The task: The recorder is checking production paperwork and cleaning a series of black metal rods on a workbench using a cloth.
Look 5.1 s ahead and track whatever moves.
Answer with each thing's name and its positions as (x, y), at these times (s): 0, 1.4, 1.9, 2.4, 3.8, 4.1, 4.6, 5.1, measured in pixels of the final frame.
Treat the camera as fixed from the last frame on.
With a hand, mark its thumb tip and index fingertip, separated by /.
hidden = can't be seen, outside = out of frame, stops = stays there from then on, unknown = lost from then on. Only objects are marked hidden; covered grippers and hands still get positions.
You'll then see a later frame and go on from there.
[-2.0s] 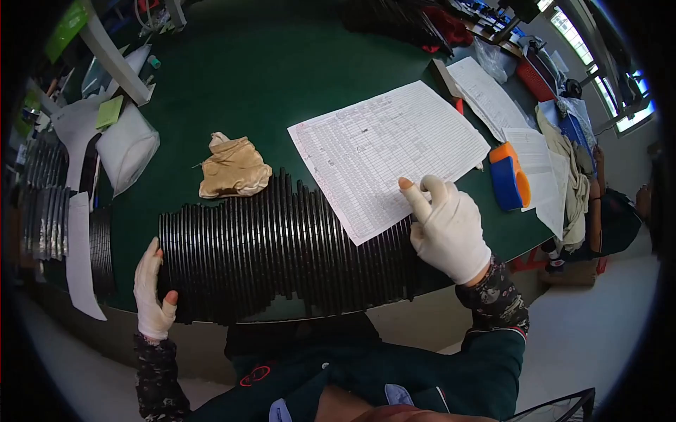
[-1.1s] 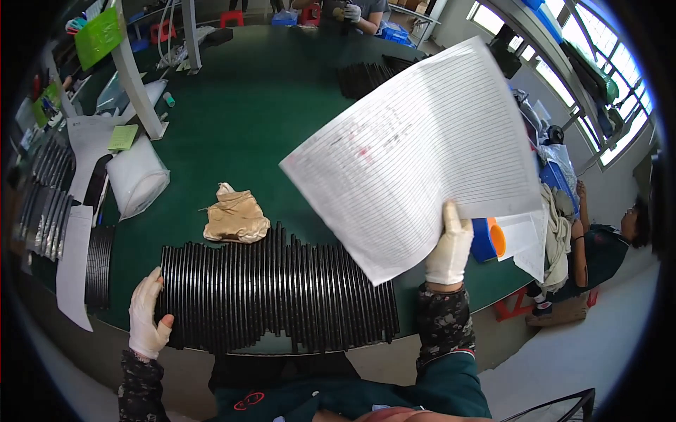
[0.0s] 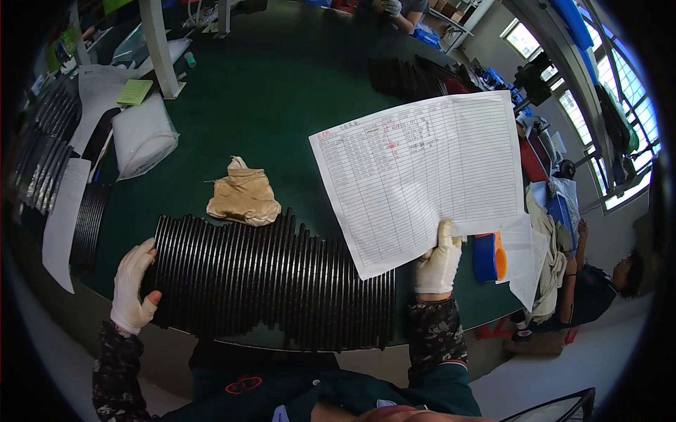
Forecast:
printed paperwork sheet: (420, 177) (517, 183) (306, 248) (309, 248) (311, 243) (309, 243) (311, 243) (315, 243)
right hand: (447, 217)/(440, 216) (508, 246)/(501, 242) (338, 304)/(328, 279) (422, 236)/(429, 237) (406, 238)/(415, 237) stops

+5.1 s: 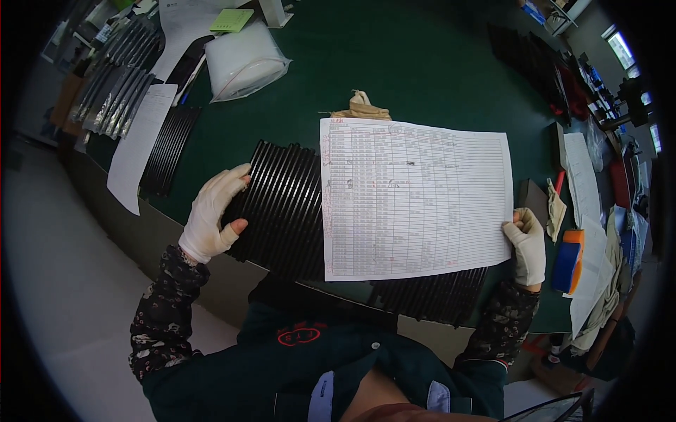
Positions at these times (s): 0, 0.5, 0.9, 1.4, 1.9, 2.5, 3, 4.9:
left hand: (251, 224)/(245, 178) (249, 224)/(244, 177) (250, 222)/(245, 174) (249, 219)/(244, 172) (250, 220)/(245, 173) (249, 220)/(244, 174) (249, 223)/(243, 177) (273, 203)/(258, 153)

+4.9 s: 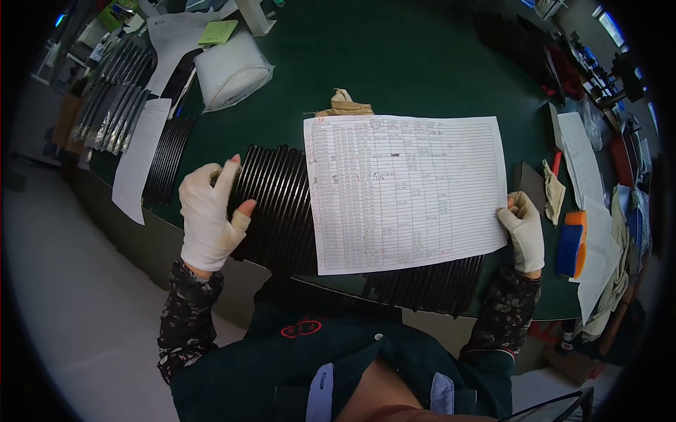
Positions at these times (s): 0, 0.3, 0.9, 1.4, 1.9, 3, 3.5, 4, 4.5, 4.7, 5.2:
left hand: (266, 205)/(248, 159) (216, 193)/(203, 171) (210, 194)/(202, 175) stops

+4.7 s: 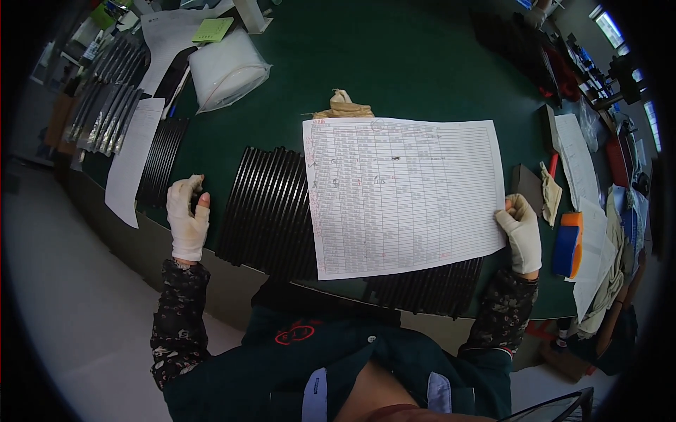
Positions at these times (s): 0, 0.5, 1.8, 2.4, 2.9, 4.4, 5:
printed paperwork sheet: (406, 195) (405, 195) (406, 197) (409, 195) (412, 192) (551, 121) (566, 167)
right hand: (497, 210)/(501, 208) (497, 210)/(501, 208) (499, 210)/(503, 210) (500, 208)/(504, 208) (501, 206)/(505, 206) (557, 211)/(555, 202) (561, 219)/(556, 218)

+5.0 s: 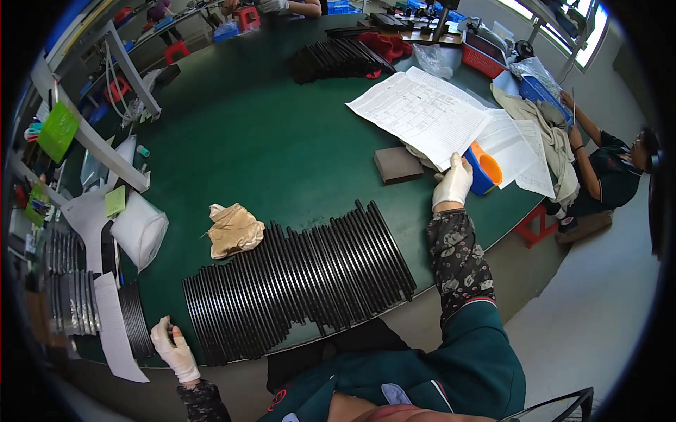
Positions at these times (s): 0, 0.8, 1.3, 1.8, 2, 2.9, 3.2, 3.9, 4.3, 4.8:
beige cleaning cloth: (235, 231) (235, 231) (235, 223) (250, 233) (264, 214) (232, 253) (220, 259) (238, 218) (208, 284) (203, 329)
row of black metal rods: (299, 280) (291, 281) (295, 284) (296, 289) (296, 288) (296, 288) (295, 289) (284, 286) (297, 289) (293, 274)
left hand: (172, 328)/(163, 320) (306, 361)/(298, 321) (348, 345)/(349, 304) (346, 341)/(348, 304) (340, 340)/(343, 302) (307, 369)/(317, 331) (310, 371)/(319, 333) (312, 372)/(317, 334) (267, 373)/(264, 343) (271, 375)/(266, 345)
right hand: (456, 151)/(454, 154) (350, 325)/(343, 266) (237, 228)/(234, 213) (268, 231)/(252, 221) (279, 219)/(269, 209) (248, 270)/(233, 261) (237, 282)/(224, 274) (236, 222)/(234, 206) (222, 288)/(206, 279) (208, 315)/(198, 309)

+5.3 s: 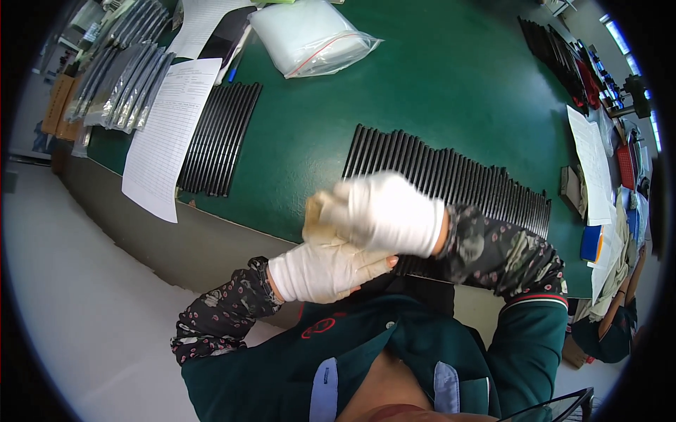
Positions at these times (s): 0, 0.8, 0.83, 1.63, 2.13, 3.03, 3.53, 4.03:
beige cleaning cloth: (321, 216) (445, 91) (450, 93) (372, 127) (327, 156) (354, 117) (363, 117) (476, 115)
row of black metal rods: (444, 195) (432, 208) (434, 209) (423, 212) (421, 220) (421, 211) (422, 214) (422, 207)
left hand: (355, 290)/(395, 261) (356, 295)/(400, 261) (359, 298)/(405, 261) (345, 282)/(385, 259) (355, 277)/(387, 262) (343, 282)/(384, 261) (341, 283)/(382, 262) (376, 294)/(421, 263)
right hand: (341, 197)/(338, 179) (440, 93)/(441, 75) (452, 92)/(454, 77) (373, 139)/(379, 119) (340, 161)/(338, 144) (368, 131)/(367, 115) (368, 138)/(375, 117) (483, 109)/(483, 96)

